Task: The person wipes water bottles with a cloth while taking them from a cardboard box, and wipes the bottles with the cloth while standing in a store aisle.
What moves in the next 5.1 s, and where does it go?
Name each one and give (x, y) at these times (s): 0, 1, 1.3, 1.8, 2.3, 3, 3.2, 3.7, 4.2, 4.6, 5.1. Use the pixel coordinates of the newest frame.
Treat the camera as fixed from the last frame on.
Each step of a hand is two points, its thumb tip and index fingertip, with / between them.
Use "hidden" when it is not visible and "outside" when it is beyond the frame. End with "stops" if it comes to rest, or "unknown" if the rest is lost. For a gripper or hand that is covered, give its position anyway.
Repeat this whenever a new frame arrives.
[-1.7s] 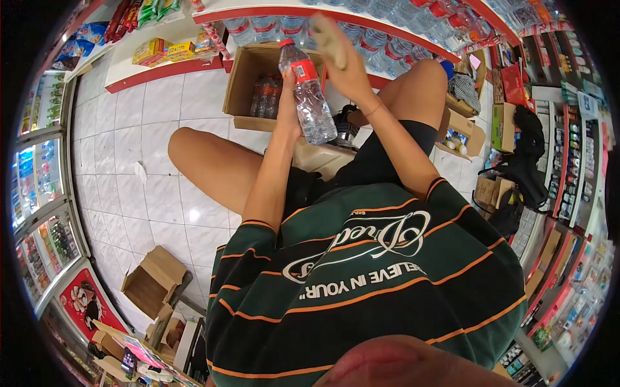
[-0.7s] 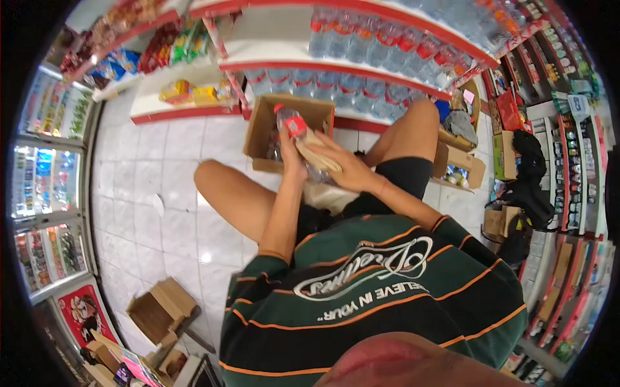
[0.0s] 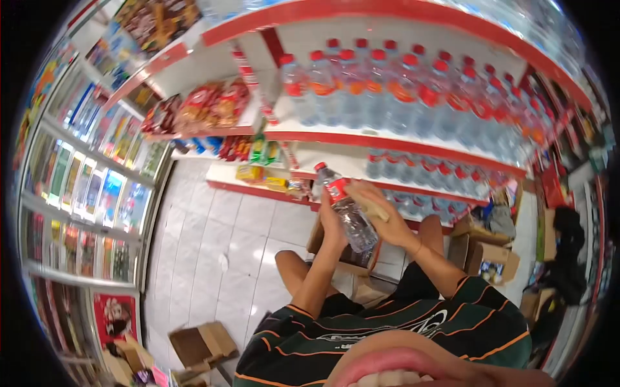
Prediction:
small clear water bottle with red cap and label: (346, 208) (292, 185) (321, 182) (303, 133) (343, 155) (365, 143) (376, 147) (343, 204) (342, 129) (356, 166) (375, 158)
folded beige cloth: (369, 202) (280, 117) (313, 101) (318, 120) (356, 94) (363, 81) (383, 81) (333, 126) (388, 143) (408, 147) (428, 135)
left hand: (322, 189)/(343, 184) (236, 131)/(276, 125) (267, 142)/(298, 139) (278, 113)/(316, 110) (307, 95)/(331, 103) (322, 93)/(346, 94) (331, 100)/(359, 99) (295, 147)/(328, 140) (296, 87)/(344, 90) (327, 111)/(354, 117) (366, 87)/(402, 111)
right hand: (370, 217)/(357, 191) (299, 157)/(262, 87) (317, 140)/(289, 78) (326, 157)/(293, 96) (356, 130)/(339, 66) (373, 118)/(347, 60) (393, 121)/(359, 63) (330, 173)/(306, 93) (376, 203)/(351, 75) (397, 212)/(384, 106) (403, 184)/(410, 92)

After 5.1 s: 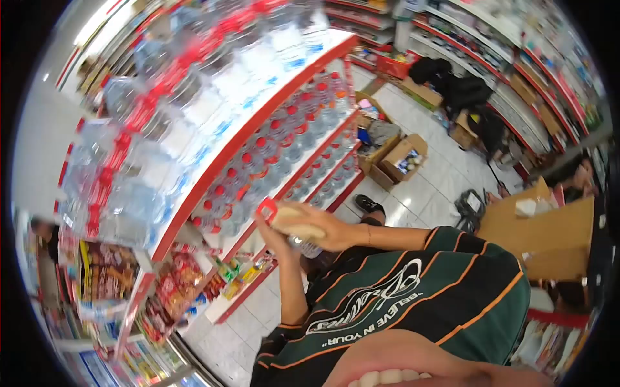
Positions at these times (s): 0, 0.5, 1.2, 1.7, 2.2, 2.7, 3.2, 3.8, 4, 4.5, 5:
small clear water bottle with red cap and label: (288, 230) (297, 198) (300, 201) (324, 208) (314, 176) (294, 167) (352, 211) (377, 132) (384, 138) (326, 217) (315, 212)
folded beige cloth: (295, 223) (274, 169) (317, 200) (308, 178) (314, 151) (315, 174) (355, 188) (400, 121) (380, 105) (309, 192) (348, 200)
left hand: (257, 214)/(274, 200) (257, 187)/(266, 174) (280, 195)/(298, 181) (293, 198)/(302, 188) (279, 159)/(291, 153) (277, 165)/(291, 157) (325, 187)/(344, 176) (359, 115)/(377, 117) (359, 111)/(364, 111) (282, 204)/(291, 185) (288, 218)/(298, 196)
right hand: (305, 239)/(280, 221) (287, 181)/(258, 166) (331, 212)/(301, 198) (312, 191)/(291, 171) (321, 168)/(299, 145) (323, 188)/(300, 169) (354, 211)/(339, 184) (400, 142)/(386, 117) (385, 124)/(367, 96) (329, 204)/(292, 196) (363, 215)/(331, 206)

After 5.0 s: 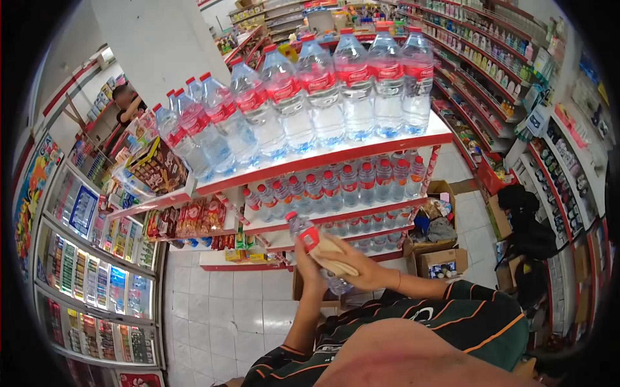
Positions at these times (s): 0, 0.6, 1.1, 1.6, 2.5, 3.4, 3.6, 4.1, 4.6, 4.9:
small clear water bottle with red cap and label: (316, 249) (317, 266) (253, 256) (321, 254) (262, 264) (361, 250) (331, 253) (282, 289) (306, 281) (319, 270)
folded beige cloth: (333, 256) (307, 244) (237, 257) (329, 249) (247, 250) (357, 232) (354, 246) (255, 274) (276, 271) (305, 248)
left hand: (294, 238)/(316, 230) (289, 248)/(304, 236) (218, 245)/(235, 225) (293, 241)/(307, 229) (235, 244)/(255, 237) (331, 232)/(343, 224) (306, 241)/(325, 234) (251, 273)/(268, 264) (274, 261)/(291, 249) (286, 254)/(302, 242)
right hand: (336, 274)/(318, 251) (313, 260)/(288, 237) (257, 272)/(219, 251) (336, 260)/(313, 242) (259, 267)/(236, 246) (359, 251)/(343, 230) (352, 266)/(337, 248) (257, 285)/(242, 266) (291, 281)/(262, 266) (324, 263)/(293, 251)

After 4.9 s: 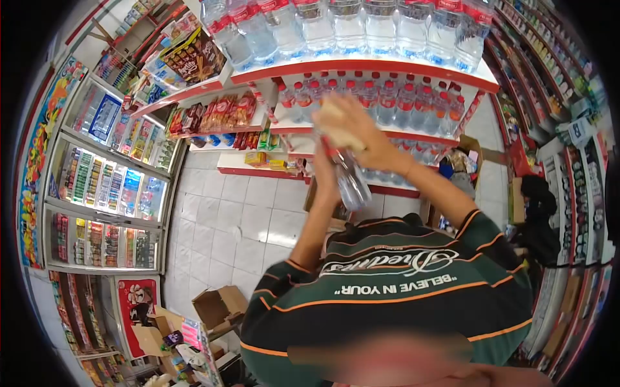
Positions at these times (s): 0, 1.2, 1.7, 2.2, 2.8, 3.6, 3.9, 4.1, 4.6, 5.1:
small clear water bottle with red cap and label: (343, 164) (245, 149) (264, 113) (331, 126) (288, 133) (301, 143) (308, 138) (316, 139) (297, 148) (307, 145)
folded beige cloth: (338, 126) (245, 130) (273, 86) (322, 103) (280, 117) (326, 140) (352, 156) (360, 161) (313, 156) (336, 145)
left hand: (313, 139)/(332, 132) (222, 133)/(248, 129) (242, 100)/(262, 95) (301, 121)/(319, 114) (264, 114)/(280, 109) (288, 128)/(291, 127) (308, 127)/(304, 125) (317, 129)/(311, 126) (279, 136)/(295, 134) (289, 131)/(304, 131)
right hand: (353, 148)/(326, 124) (244, 150)/(230, 129) (274, 101)/(262, 75) (316, 115)/(305, 97) (285, 127)/(270, 113) (322, 134)/(318, 135) (360, 146)/(350, 144) (363, 151)/(351, 152) (317, 165)/(305, 145) (329, 164)/(319, 139)

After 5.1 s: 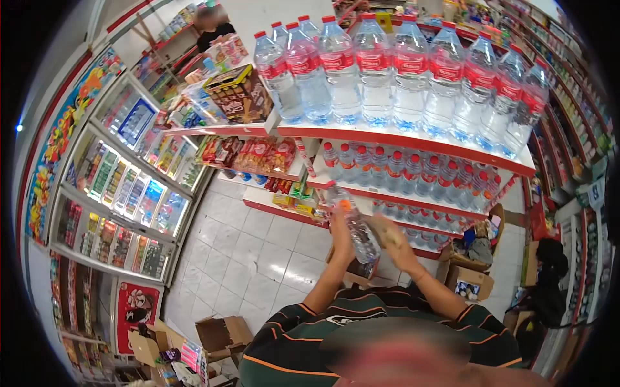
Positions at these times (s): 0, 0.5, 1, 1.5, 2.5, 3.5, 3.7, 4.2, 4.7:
small clear water bottle with red cap and label: (352, 223) (343, 217) (336, 212) (359, 235) (373, 240) (347, 221) (369, 242) (386, 223) (408, 262)
folded beige cloth: (383, 231) (375, 215) (362, 194) (385, 220) (369, 219) (371, 253) (379, 226) (390, 253) (389, 297)
left hand: (336, 207)/(350, 206) (325, 203)/(344, 204) (314, 197)/(332, 193) (338, 219)/(354, 216) (355, 214)/(371, 210) (326, 215)/(348, 201) (353, 224)/(367, 210) (379, 204)/(404, 203) (412, 243)/(434, 262)
right hand: (372, 248)/(366, 223) (371, 224)/(370, 200) (356, 203)/(357, 180) (379, 231)/(375, 207) (372, 234)/(360, 210) (371, 263)/(360, 248) (374, 237)/(373, 220) (381, 260)/(385, 251) (379, 295)/(382, 292)

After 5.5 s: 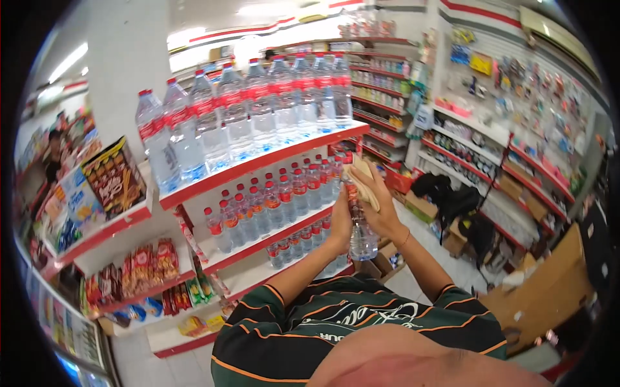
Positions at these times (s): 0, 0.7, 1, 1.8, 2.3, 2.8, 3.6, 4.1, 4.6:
small clear water bottle with red cap and label: (357, 210) (326, 195) (301, 176) (283, 162) (319, 175) (327, 160) (350, 206) (339, 221) (295, 215)
folded beige cloth: (363, 185) (333, 164) (343, 165) (338, 156) (324, 135) (343, 173) (358, 173) (351, 198) (312, 202)
left hand: (338, 185)/(356, 185) (301, 176)/(309, 174) (288, 173)/(291, 163) (272, 154)/(271, 152) (304, 153)/(300, 156) (316, 147)/(332, 152) (335, 167)/(344, 174) (325, 202)/(333, 212) (276, 205)/(287, 207)
right hand: (360, 199)/(355, 170) (337, 179)/(325, 155) (344, 180)/(341, 157) (340, 169)/(335, 144) (324, 152)/(320, 125) (343, 196)/(336, 163) (356, 189)/(349, 164) (356, 207)/(345, 192) (322, 216)/(303, 195)

